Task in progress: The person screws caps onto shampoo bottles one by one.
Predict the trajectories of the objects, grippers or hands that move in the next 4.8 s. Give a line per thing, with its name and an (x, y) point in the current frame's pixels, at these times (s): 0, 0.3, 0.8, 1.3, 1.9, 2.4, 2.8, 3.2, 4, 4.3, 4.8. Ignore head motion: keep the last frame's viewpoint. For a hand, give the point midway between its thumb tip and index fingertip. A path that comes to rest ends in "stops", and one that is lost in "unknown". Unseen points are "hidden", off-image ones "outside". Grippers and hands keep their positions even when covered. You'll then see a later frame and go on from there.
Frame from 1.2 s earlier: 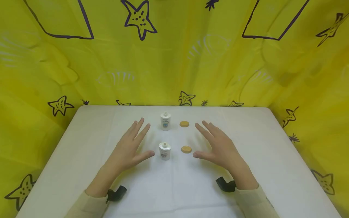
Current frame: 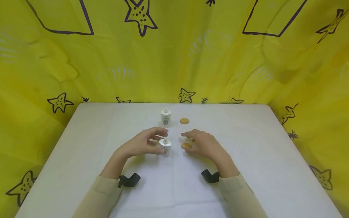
gold oval bottle cap: (187, 146) (187, 145) (186, 145) (186, 145) (185, 141) (182, 138) (179, 141) (178, 142) (176, 140) (179, 145) (174, 139)
left hand: (168, 143) (168, 150) (167, 150) (168, 150) (170, 150) (172, 149) (173, 151) (174, 152) (172, 150) (175, 154) (172, 149)
right hand: (186, 143) (185, 145) (185, 146) (186, 147) (184, 144) (183, 140) (180, 143) (181, 144) (181, 146) (182, 151) (182, 146)

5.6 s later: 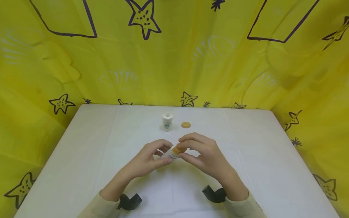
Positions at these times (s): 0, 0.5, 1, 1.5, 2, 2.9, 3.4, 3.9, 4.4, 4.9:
small white shampoo bottle with pink label: (170, 154) (169, 153) (169, 154) (169, 153) (170, 162) (170, 158) (171, 151) (171, 151) (170, 149) (168, 147)
gold oval bottle cap: (178, 150) (178, 148) (178, 149) (177, 145) (180, 152) (182, 149) (183, 146) (182, 146) (181, 143) (169, 140)
left hand: (175, 156) (174, 155) (175, 155) (174, 154) (176, 160) (178, 158) (178, 153) (177, 152) (177, 151) (173, 146)
right hand: (181, 154) (181, 154) (181, 152) (181, 151) (184, 155) (184, 151) (183, 146) (182, 147) (181, 143) (179, 145)

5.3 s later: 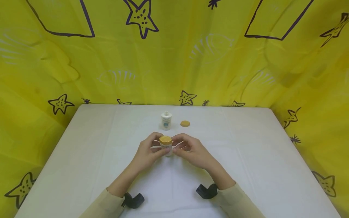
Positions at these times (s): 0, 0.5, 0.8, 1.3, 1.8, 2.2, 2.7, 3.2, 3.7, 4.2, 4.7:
small white shampoo bottle with teal label: (166, 121) (166, 121) (166, 121) (166, 121) (166, 121) (166, 121) (166, 120) (166, 121) (164, 122) (159, 122) (156, 124)
left hand: (170, 145) (170, 146) (171, 147) (167, 144) (159, 130) (160, 124) (166, 121) (169, 121) (166, 122) (161, 124) (158, 128)
right hand: (174, 146) (174, 147) (174, 147) (178, 144) (186, 130) (186, 123) (185, 123) (186, 124) (183, 122) (184, 122) (185, 127)

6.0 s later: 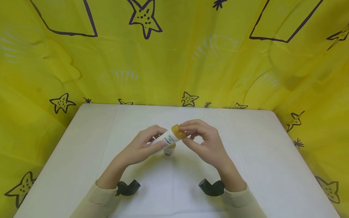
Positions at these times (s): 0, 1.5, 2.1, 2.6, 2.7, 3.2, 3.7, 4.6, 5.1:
small white shampoo bottle with teal label: (166, 139) (167, 142) (167, 142) (167, 142) (167, 142) (169, 145) (171, 146) (165, 151) (166, 151)
gold oval bottle cap: (179, 132) (179, 136) (179, 134) (179, 135) (179, 135) (182, 139) (183, 138) (180, 146) (181, 148)
left hand: (170, 141) (171, 143) (171, 143) (170, 143) (171, 143) (174, 147) (175, 149) (172, 152) (172, 154)
right hand: (185, 135) (183, 138) (184, 139) (183, 138) (183, 139) (181, 141) (182, 139) (182, 150) (182, 149)

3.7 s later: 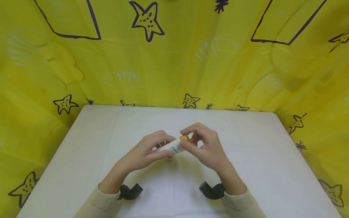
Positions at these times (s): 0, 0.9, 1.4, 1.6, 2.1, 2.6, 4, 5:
small white shampoo bottle with teal label: (172, 147) (167, 152) (168, 153) (168, 152) (170, 149) (172, 148) (168, 141) (171, 122)
gold oval bottle cap: (185, 140) (182, 148) (182, 149) (183, 149) (184, 145) (185, 143) (181, 134) (172, 112)
left hand: (177, 151) (173, 153) (174, 156) (175, 156) (177, 152) (178, 149) (174, 142) (173, 119)
right hand: (184, 140) (184, 151) (184, 151) (184, 150) (184, 147) (186, 146) (186, 136) (178, 120)

